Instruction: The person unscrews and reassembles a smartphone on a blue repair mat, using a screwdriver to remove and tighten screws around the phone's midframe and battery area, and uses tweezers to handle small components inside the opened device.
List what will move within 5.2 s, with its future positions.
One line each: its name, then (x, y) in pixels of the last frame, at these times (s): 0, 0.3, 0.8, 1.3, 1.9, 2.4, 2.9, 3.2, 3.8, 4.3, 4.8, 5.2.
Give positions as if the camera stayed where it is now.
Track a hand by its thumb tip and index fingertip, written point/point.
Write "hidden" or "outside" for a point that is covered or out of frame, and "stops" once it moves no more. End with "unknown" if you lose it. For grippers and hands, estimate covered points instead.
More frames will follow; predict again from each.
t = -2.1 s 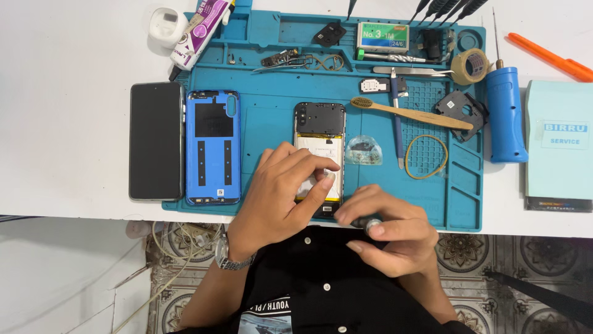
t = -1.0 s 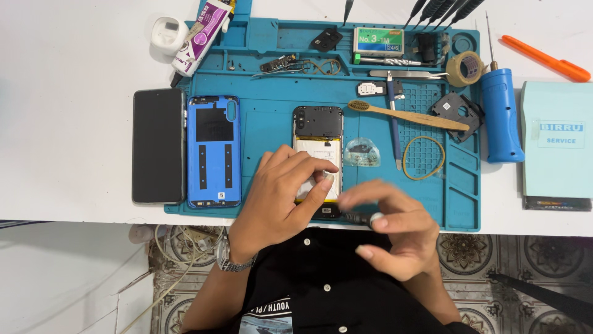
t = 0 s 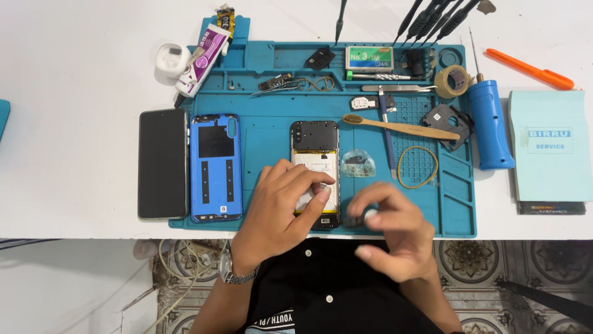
black precision screwdriver: (359, 219) (361, 226) (353, 228) (353, 216) (362, 217) (363, 229) (372, 214) (374, 208) (364, 215) (366, 213) (361, 219) (355, 222)
left hand: (327, 194)/(330, 183) (326, 192)/(329, 182) (325, 193)/(329, 182) (326, 194)/(329, 181) (328, 193)/(329, 181) (327, 194)/(330, 183) (324, 199)/(334, 189) (339, 222)/(335, 212) (300, 167)/(288, 168) (296, 167)/(278, 168) (297, 166)/(279, 167) (324, 192)/(305, 174)
right hand: (358, 250)/(369, 218) (356, 264)/(362, 233) (361, 264)/(363, 230) (348, 240)/(362, 208) (363, 232)/(383, 208) (364, 251)/(384, 225) (360, 226)/(395, 202) (369, 217)/(412, 200) (354, 223)/(379, 207) (356, 221)/(386, 207) (343, 225)/(369, 219) (347, 240)/(364, 226)

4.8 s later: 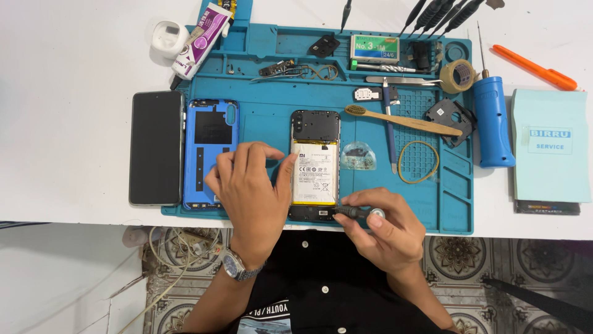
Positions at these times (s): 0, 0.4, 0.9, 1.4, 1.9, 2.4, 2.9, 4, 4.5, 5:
black precision screwdriver: (358, 212) (352, 216) (357, 222) (356, 227) (357, 219) (363, 209) (359, 215) (352, 200) (353, 222) (378, 201)
left hand: (294, 157)/(276, 158) (322, 184)/(303, 165) (280, 188)/(289, 186) (287, 184)/(297, 188) (272, 186)/(297, 190) (271, 182)/(297, 187) (269, 183)/(296, 187) (273, 184)/(298, 188) (283, 184)/(300, 188) (319, 212)/(319, 193)
right hand: (339, 219)/(366, 212) (342, 233)/(361, 219) (368, 267)/(363, 232) (350, 267)/(358, 238) (351, 276)/(357, 230) (361, 258)/(372, 211) (365, 239)/(369, 217) (348, 231)/(363, 196) (344, 252)/(355, 230) (368, 207)/(417, 192)

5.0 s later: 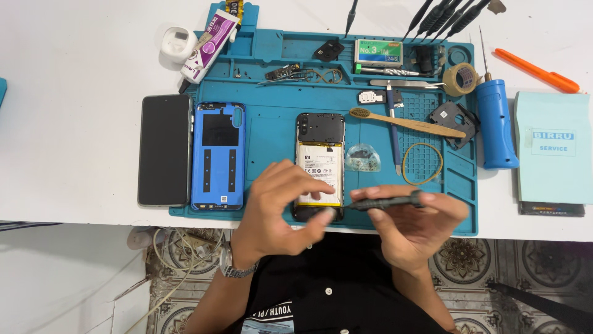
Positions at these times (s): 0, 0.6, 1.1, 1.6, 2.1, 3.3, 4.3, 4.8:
black precision screwdriver: (382, 202) (382, 195) (383, 190) (372, 204) (356, 212) (340, 203) (352, 230) (353, 219)
opened smartphone with exposed battery: (320, 168) (320, 168) (320, 168) (341, 164) stops
left hand: (324, 213)/(324, 195) (286, 170)/(280, 161) (296, 205)/(275, 190) (311, 198)/(312, 187) (313, 190)/(312, 186) (309, 184)/(305, 184) (314, 189)/(311, 185) (316, 189)/(312, 187)
right hand: (372, 209)/(421, 194) (369, 204)/(414, 184) (375, 194)/(420, 172) (362, 210)/(409, 195) (341, 223)/(375, 203) (325, 224)/(347, 198) (348, 237)/(359, 231) (349, 238)/(370, 220)

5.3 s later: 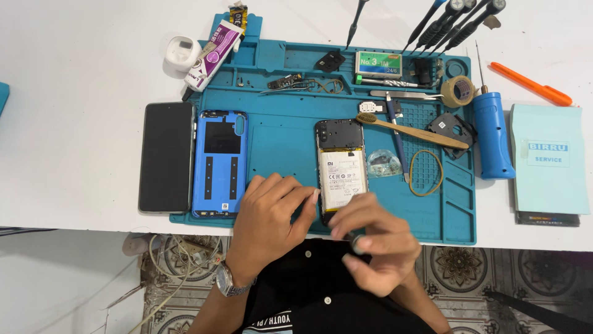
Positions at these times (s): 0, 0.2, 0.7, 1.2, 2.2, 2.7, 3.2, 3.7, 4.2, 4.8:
black precision screwdriver: (353, 237) (347, 250) (347, 229) (348, 225) (349, 245) (367, 194) (357, 205) (346, 224) (347, 230) (350, 232)
left hand: (315, 197)/(311, 194) (315, 197)/(311, 194) (315, 196)/(311, 193) (315, 198)/(312, 194) (315, 199)/(311, 194) (313, 204)/(312, 199) (305, 212)/(313, 203) (305, 211)/(313, 204) (305, 208)/(313, 199) (315, 202)/(316, 192)
right hand: (346, 258)/(363, 242) (341, 268)/(355, 253) (337, 257)/(353, 230) (336, 257)/(360, 223) (335, 272)/(353, 244) (350, 206)/(390, 181) (339, 217)/(371, 193) (334, 231)/(356, 221) (328, 235)/(358, 224) (331, 237)/(357, 229)

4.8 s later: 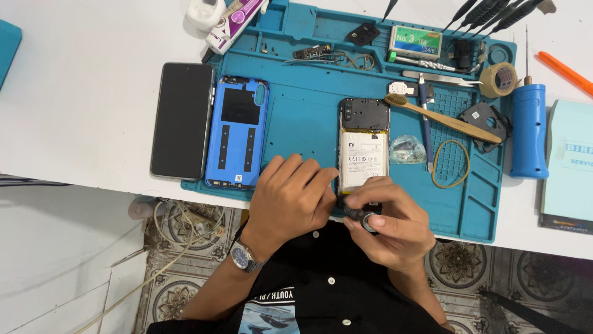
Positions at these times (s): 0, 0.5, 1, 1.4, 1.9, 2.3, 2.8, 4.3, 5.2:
black precision screwdriver: (361, 217) (367, 206) (368, 202) (374, 199) (369, 195) (370, 195) (365, 201) (353, 201) (351, 200)
left hand: (327, 183)/(329, 173) (324, 182)/(332, 172) (327, 214)/(335, 193) (333, 220)/(330, 200) (329, 176)/(326, 164) (328, 171)/(326, 161) (309, 161)/(319, 133) (322, 178)/(321, 175) (331, 235)/(323, 199)
right hand: (341, 221)/(371, 214) (355, 213)/(385, 201) (356, 211)/(389, 194) (362, 208)/(398, 192) (357, 203)/(390, 190) (355, 201)/(389, 191) (345, 203)/(380, 195) (341, 207)/(366, 195) (330, 222)/(362, 201)

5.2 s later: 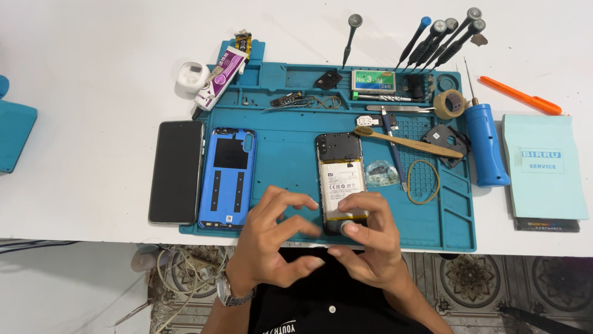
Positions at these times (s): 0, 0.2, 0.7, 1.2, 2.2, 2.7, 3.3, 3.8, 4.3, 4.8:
black precision screwdriver: (341, 226) (339, 226) (343, 229) (338, 231) (337, 230) (339, 230) (349, 217) (348, 219) (349, 217) (346, 221)
left hand: (326, 263)/(316, 228) (320, 284)/(314, 209) (328, 292)/(332, 220) (326, 288)/(331, 220) (315, 295)/(324, 234) (318, 294)/(328, 222) (320, 289)/(318, 239) (319, 286)/(323, 232) (323, 285)/(305, 247) (317, 301)/(329, 216)
right hand: (325, 250)/(349, 226) (324, 249)/(349, 225) (326, 246)/(352, 226) (321, 249)/(343, 229) (321, 253)/(345, 228) (318, 256)/(344, 226) (331, 243)/(362, 210) (331, 250)/(358, 215) (332, 243)/(362, 211) (328, 249)/(355, 217)

